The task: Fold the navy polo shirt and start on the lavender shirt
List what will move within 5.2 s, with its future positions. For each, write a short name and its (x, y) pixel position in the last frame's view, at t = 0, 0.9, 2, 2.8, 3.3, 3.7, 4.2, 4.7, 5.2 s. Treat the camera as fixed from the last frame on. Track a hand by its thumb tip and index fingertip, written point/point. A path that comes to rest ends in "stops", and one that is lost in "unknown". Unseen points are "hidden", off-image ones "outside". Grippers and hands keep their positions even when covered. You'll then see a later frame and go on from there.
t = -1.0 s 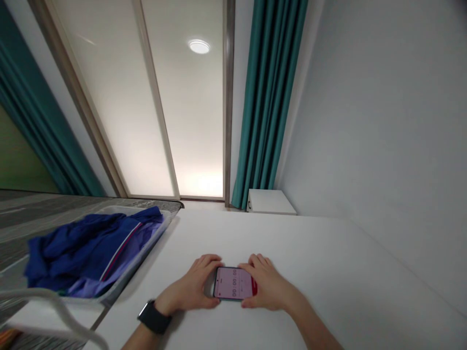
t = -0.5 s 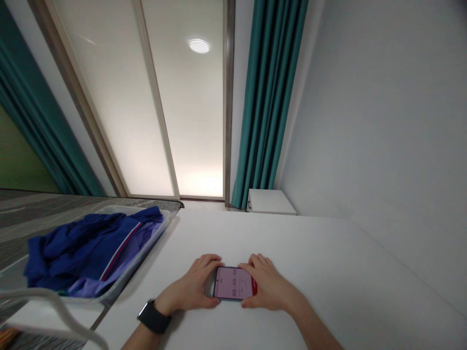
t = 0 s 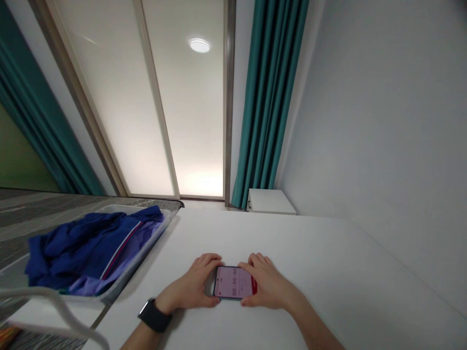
navy polo shirt: (91, 246) (91, 246) (91, 246) (91, 246) (91, 246) (91, 246) (101, 243) (101, 244) (105, 238)
left hand: (213, 304)/(225, 267) (218, 301)/(225, 266) (219, 278)/(226, 266) (217, 280)/(226, 268) (213, 270)/(221, 269) (209, 262)/(215, 262) (119, 245)/(120, 235) (84, 240)/(85, 245) (81, 257)/(91, 233)

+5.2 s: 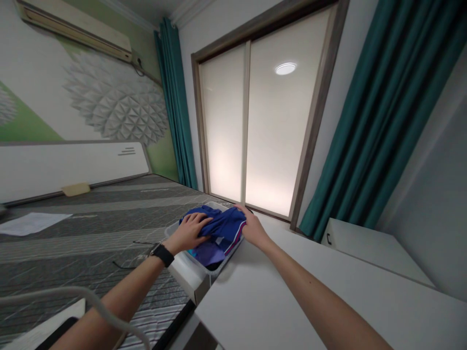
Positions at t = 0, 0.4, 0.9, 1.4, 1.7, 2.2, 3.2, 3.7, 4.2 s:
navy polo shirt: (217, 226) (228, 228) (244, 231) (271, 257) (311, 280) (350, 303) (341, 287) (357, 305) (353, 300)
left hand: (207, 235)/(212, 219) (222, 220)/(234, 213) (220, 233)/(227, 223) (271, 231)/(277, 236) (314, 250)/(322, 262) (330, 282)/(331, 266) (303, 257)/(306, 259) (319, 297)/(337, 296) (302, 264)/(299, 262)
right hand: (242, 226)/(231, 209) (225, 244)/(236, 208) (263, 228)/(261, 224) (283, 256)/(284, 232) (337, 288)/(328, 263) (387, 311)/(376, 284) (412, 339)/(384, 311) (401, 346)/(366, 312) (413, 327)/(401, 318)

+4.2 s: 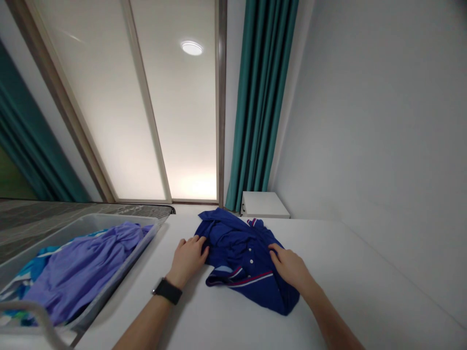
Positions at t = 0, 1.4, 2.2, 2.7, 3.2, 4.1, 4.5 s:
navy polo shirt: (242, 256) (244, 269) (245, 272) (242, 271) (242, 270) (240, 260) (241, 267)
left hand: (206, 246)/(206, 245) (222, 280)/(224, 249) (217, 252)/(216, 237) (208, 246)/(206, 241) (208, 238)/(211, 233) (225, 191)/(223, 193) (233, 234)/(231, 227)
right hand: (271, 253)/(268, 249) (263, 255)/(265, 241) (266, 252)/(269, 238) (270, 248)/(272, 237) (270, 250)/(265, 240) stops

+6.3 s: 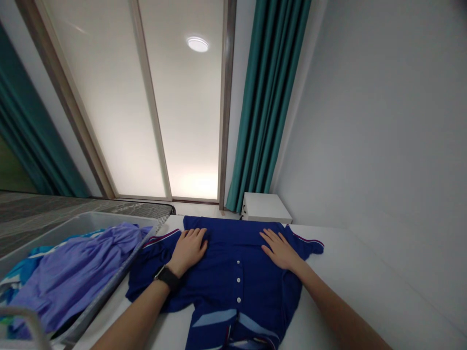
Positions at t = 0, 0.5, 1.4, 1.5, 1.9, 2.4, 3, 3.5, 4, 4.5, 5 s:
navy polo shirt: (237, 272) (243, 269) (233, 261) (241, 256) (245, 257) (238, 255) stops
left hand: (207, 239)/(208, 230) (214, 248)/(213, 234) (208, 245)/(210, 232) (213, 247)/(215, 234) (225, 265)/(230, 246) (214, 268)/(225, 256) (233, 295)/(232, 287) (223, 259)/(220, 269) (237, 303)/(248, 280) (235, 331)/(250, 297) (228, 303)/(238, 275)
right hand: (263, 245)/(261, 233) (268, 244)/(267, 231) (244, 264)/(241, 246) (253, 259)/(249, 243) (261, 258)/(255, 244) (252, 293)/(243, 262) (258, 279)/(254, 283) (263, 265)/(265, 276) (250, 291)/(243, 264) (252, 290)/(244, 290) (243, 316)/(233, 282)

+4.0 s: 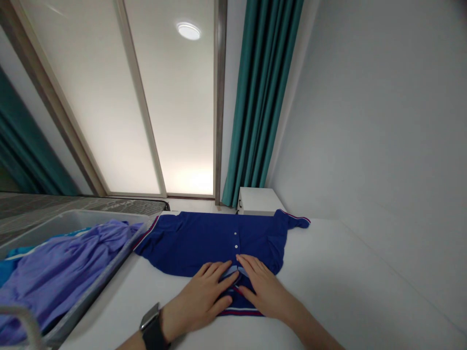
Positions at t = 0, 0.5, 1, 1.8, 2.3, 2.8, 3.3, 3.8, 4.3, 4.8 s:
navy polo shirt: (231, 247) (230, 247) (229, 250) (231, 254) (229, 256) (229, 268) (229, 265) (234, 263) (228, 264) (233, 265)
left hand: (229, 298)/(239, 275) (225, 326)/(241, 291) (220, 299)/(230, 270) (204, 323)/(221, 293) (209, 280)/(218, 261) (200, 293)/(208, 264) (199, 244)/(201, 227) (196, 241)/(196, 227) unknown
right hand: (241, 286)/(235, 259) (244, 284)/(236, 285) (234, 311)/(224, 277) (233, 291)/(223, 283) (229, 287)/(225, 262) (230, 311)/(225, 279) (251, 247)/(249, 232) (260, 251)/(261, 235) (254, 252)/(255, 236) (233, 255)/(234, 239)

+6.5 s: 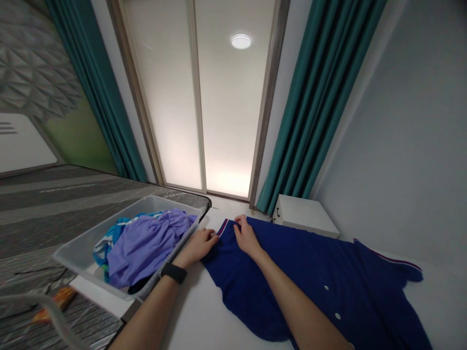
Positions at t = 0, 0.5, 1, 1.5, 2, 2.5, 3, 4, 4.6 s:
left hand: (218, 238)/(217, 239) (214, 233)/(214, 232) (223, 238)/(225, 226) (233, 252)/(229, 234) (232, 284)/(231, 252) (224, 283)/(224, 250) unknown
right hand: (237, 226)/(232, 220) (240, 231)/(238, 222) (236, 237)/(233, 228) (236, 236)/(235, 225) (235, 237)/(236, 224) (240, 235)/(242, 223) (238, 261)/(242, 241) (247, 253)/(246, 238) (251, 245)/(247, 237)

